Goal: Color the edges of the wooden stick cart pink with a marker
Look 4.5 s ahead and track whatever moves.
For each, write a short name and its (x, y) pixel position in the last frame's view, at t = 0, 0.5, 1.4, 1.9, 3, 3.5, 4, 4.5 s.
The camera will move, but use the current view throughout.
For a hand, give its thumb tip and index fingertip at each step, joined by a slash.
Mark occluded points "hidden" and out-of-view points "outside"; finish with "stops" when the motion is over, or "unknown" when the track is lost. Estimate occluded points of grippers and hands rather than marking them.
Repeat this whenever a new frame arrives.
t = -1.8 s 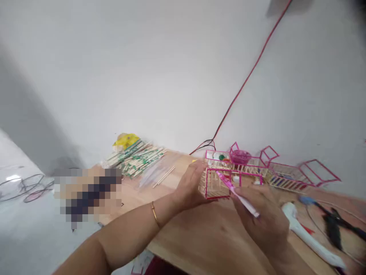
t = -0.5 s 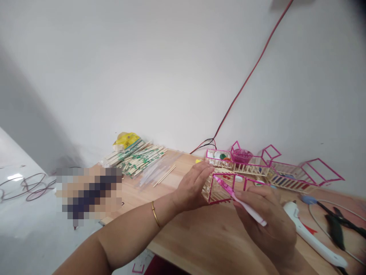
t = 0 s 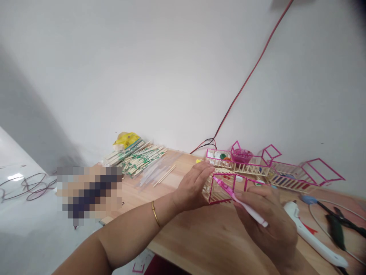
pink and white marker: (241, 202) (239, 205) stops
right hand: (237, 200)/(235, 195) (237, 202)/(235, 200) (237, 202)/(233, 201) stops

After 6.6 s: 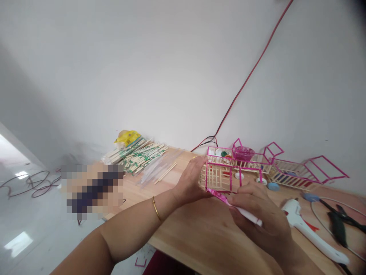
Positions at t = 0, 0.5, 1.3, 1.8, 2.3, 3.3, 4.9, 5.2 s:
wooden stick cart with pink edges: (221, 178) (220, 177) (224, 185) (224, 183) (224, 186) (222, 182) (220, 172) (227, 169)
pink and white marker: (236, 206) (234, 207) (238, 197) (237, 202) (240, 195) (246, 189) hidden (265, 175)
left hand: (224, 196)/(215, 163) (225, 193)/(216, 165) (227, 204)/(217, 166) (226, 203)/(216, 165) (225, 205)/(216, 166) (223, 201)/(215, 163) (213, 183)/(206, 157) (224, 196)/(209, 159)
right hand: (233, 202)/(230, 203) (232, 202)/(228, 203) (235, 197)/(234, 192) (235, 199)/(232, 198) (236, 195)/(234, 191) (241, 189)/(242, 186) unknown

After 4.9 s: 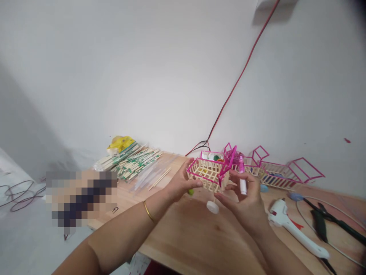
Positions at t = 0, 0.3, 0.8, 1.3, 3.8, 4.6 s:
wooden stick cart with pink edges: (212, 176) (218, 172) (206, 172) (199, 174) hidden (205, 174)
pink and white marker: hidden (252, 177) (236, 180) (262, 188) (251, 190) (256, 189)
left hand: (205, 186)/(199, 161) (215, 198)/(202, 164) (205, 188)/(199, 161) (189, 174)/(200, 167) unknown

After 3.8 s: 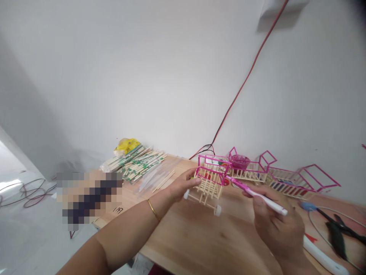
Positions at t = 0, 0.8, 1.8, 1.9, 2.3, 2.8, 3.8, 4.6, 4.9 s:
wooden stick cart with pink edges: hidden (209, 178) (208, 174) (207, 172) (206, 171) (206, 171) (207, 171) (217, 180) (222, 179)
pink and white marker: (257, 196) (262, 195) (255, 199) (260, 197) (256, 201) (257, 201) (267, 198) (245, 188) (250, 186)
right hand: (255, 196)/(251, 189) (257, 198)/(256, 189) (252, 202)/(250, 192) (254, 200)/(253, 191) (253, 203)/(251, 193) (252, 204)/(250, 195) (263, 198)/(257, 191) (214, 200)/(238, 182) (220, 197)/(242, 180)

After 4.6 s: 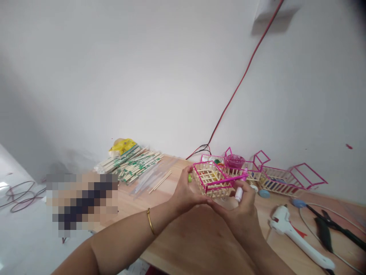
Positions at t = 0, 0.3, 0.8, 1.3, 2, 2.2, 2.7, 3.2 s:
pink and white marker: (240, 188) (246, 186) (250, 185) (252, 182) (259, 182) (257, 182) (255, 183) (263, 182)
left hand: (214, 204)/(196, 166) (214, 205)/(199, 164) (199, 197)/(203, 166) (200, 198)/(202, 168) (206, 200)/(199, 165) stops
right hand: (210, 200)/(233, 182) (216, 197)/(238, 180) (224, 205)/(242, 182) (233, 191)/(243, 179) (265, 178)/(256, 180) (261, 180)/(254, 180) (260, 182)/(252, 182) (270, 179)/(259, 179)

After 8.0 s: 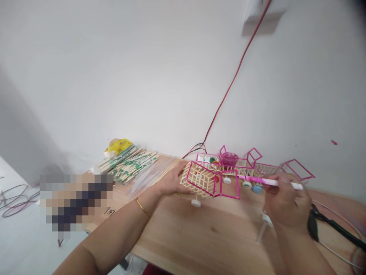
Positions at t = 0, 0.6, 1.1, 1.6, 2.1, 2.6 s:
pink and white marker: (271, 183) (269, 186) (274, 180) (267, 191) (266, 187) (271, 189)
right hand: (279, 176)/(269, 181) (273, 178)/(267, 183) (284, 175)/(273, 178) (273, 181)/(268, 187) (271, 180)/(265, 184) (276, 181)/(271, 187)

